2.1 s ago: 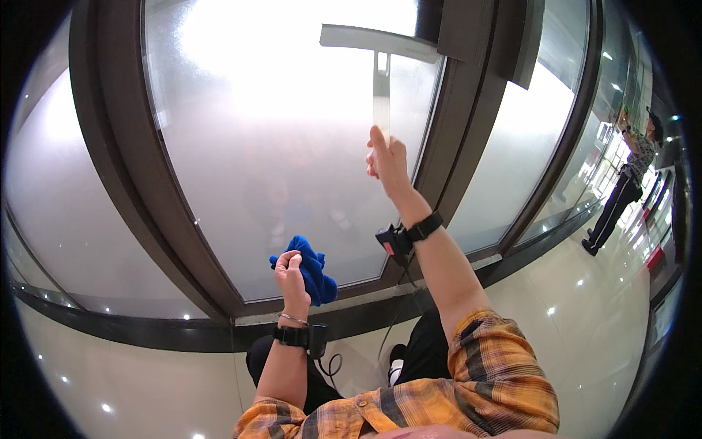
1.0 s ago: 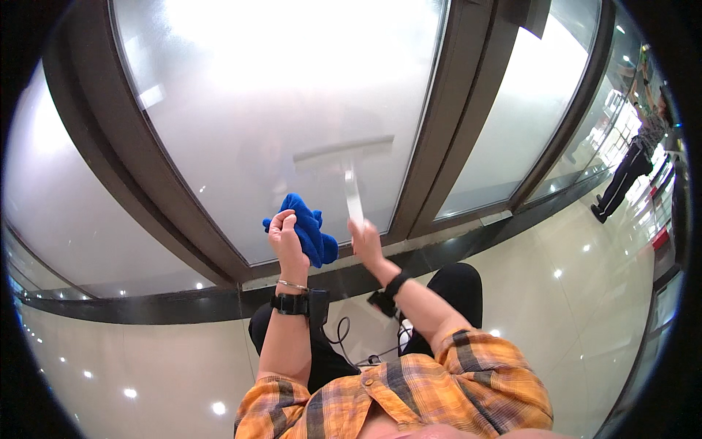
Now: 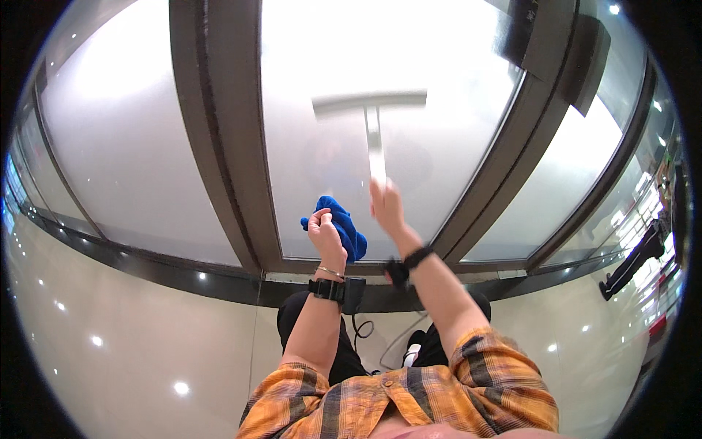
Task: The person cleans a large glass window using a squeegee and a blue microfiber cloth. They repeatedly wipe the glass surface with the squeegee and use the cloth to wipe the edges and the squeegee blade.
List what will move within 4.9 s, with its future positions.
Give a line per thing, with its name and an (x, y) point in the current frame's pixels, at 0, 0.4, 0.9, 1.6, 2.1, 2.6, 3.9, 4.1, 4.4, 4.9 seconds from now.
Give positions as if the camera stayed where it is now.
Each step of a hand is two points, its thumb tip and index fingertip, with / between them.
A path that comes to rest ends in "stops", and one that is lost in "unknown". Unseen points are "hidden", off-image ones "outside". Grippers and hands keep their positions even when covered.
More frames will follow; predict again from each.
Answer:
white squeegee: (373, 127) (362, 81) (382, 235) (421, 219) (418, 214) (426, 203) (521, 224) (514, 223) (509, 221) (507, 218)
blue microfiber cloth: (339, 228) (337, 226) (328, 230) (352, 233) (363, 237) (363, 246) (429, 82) (416, 146) (441, 106) (422, 209)
left hand: (327, 213)/(329, 209) (321, 211)/(325, 207) (312, 215)/(319, 210) (348, 221)/(346, 216) (356, 222)/(355, 218) (355, 227)/(344, 213) (437, 94)/(439, 76) (418, 158)/(420, 142) (443, 112)/(436, 94) (421, 209)/(426, 196)
right hand: (371, 181)/(375, 192) (366, 140)/(371, 158) (390, 268)/(400, 275) (403, 274)/(402, 282) (400, 259)/(397, 261) (406, 248)/(401, 255) (494, 253)/(491, 260) (489, 252)/(487, 257) (484, 250)/(482, 256) (481, 248)/(481, 254)

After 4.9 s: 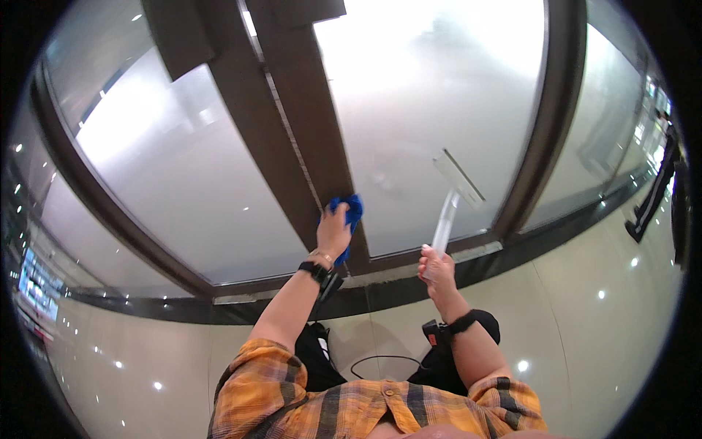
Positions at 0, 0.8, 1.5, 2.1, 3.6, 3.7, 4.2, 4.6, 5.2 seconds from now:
white squeegee: (452, 201) (449, 200) (403, 211) (405, 217) (491, 17) (472, 60) (513, 36) (450, 126) (473, 50)
blue microfiber cloth: (346, 219) (396, 257) (415, 241) (421, 241) (386, 252) stops
left hand: (345, 220)/(346, 205) (396, 247)/(390, 235) (424, 247)/(414, 233) (422, 246)/(418, 238) (387, 238)/(385, 232) (386, 238)/(382, 233) (387, 238)/(384, 233) (395, 238)/(393, 233) (389, 237)/(387, 232)
right hand: (423, 246)/(425, 253) (425, 245)/(425, 254) (406, 265)/(415, 261) (428, 248)/(415, 254) (490, 60)/(484, 79) (466, 111)/(462, 132) (501, 76)/(493, 98) (449, 171)/(449, 182) (463, 95)/(462, 120)

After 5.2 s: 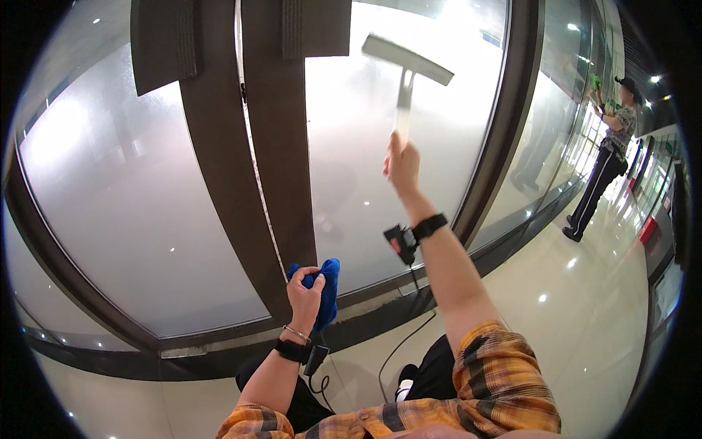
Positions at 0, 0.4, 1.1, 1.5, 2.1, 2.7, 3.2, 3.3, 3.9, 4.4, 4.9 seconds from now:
white squeegee: (405, 88) (390, 236) (529, 170) (527, 182) (532, 186) (522, 164) (530, 141) (516, 139) (510, 22) (421, 194) (476, 45)
blue microfiber cloth: (322, 290) (323, 295) (428, 245) (443, 254) (436, 256) (430, 257) (432, 258) (429, 263) (383, 285) (383, 285) (377, 284)
left hand: (321, 276)/(318, 271) (321, 279)/(317, 272) (429, 236)/(421, 183) (445, 245)/(442, 192) (437, 246)/(434, 196) (432, 247)/(434, 200) (432, 247)/(433, 207) (429, 250)/(432, 219) (383, 273)/(386, 257) (383, 272)/(385, 257) (377, 271)/(380, 255)
right hand: (392, 132)/(390, 156) (382, 277)/(378, 290) (506, 207)/(500, 215) (504, 214)/(498, 223) (510, 212)/(502, 218) (499, 199)/(489, 207) (510, 173)/(502, 183) (500, 174)/(492, 186) (507, 49)/(502, 64) (418, 222)/(411, 236) (468, 81)/(462, 103)

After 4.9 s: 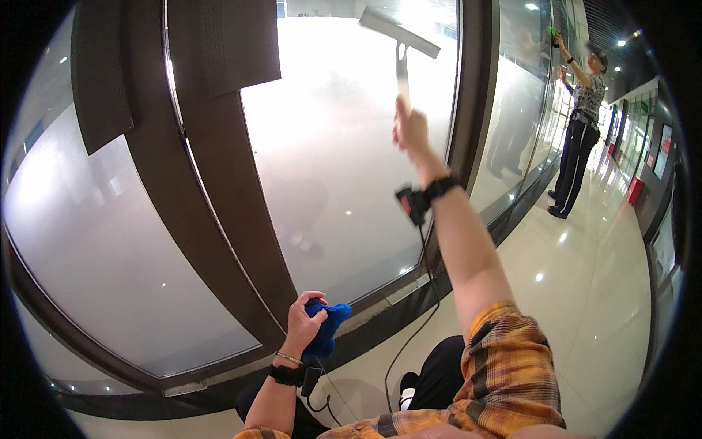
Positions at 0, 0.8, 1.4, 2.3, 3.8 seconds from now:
white squeegee: (401, 59) (430, 80) (412, 125) (396, 54) (386, 42)
blue microfiber cloth: (326, 325) (321, 329) (321, 331) (319, 329) (312, 329)
left hand: (325, 312)/(325, 297) (319, 316)/(319, 301) (318, 316)/(319, 302) (316, 316)/(316, 301) (308, 315)/(305, 300)
right hand: (396, 103)/(394, 127) (425, 112)/(420, 135) (403, 161)/(394, 182) (391, 96)/(382, 120) (380, 93)/(378, 129)

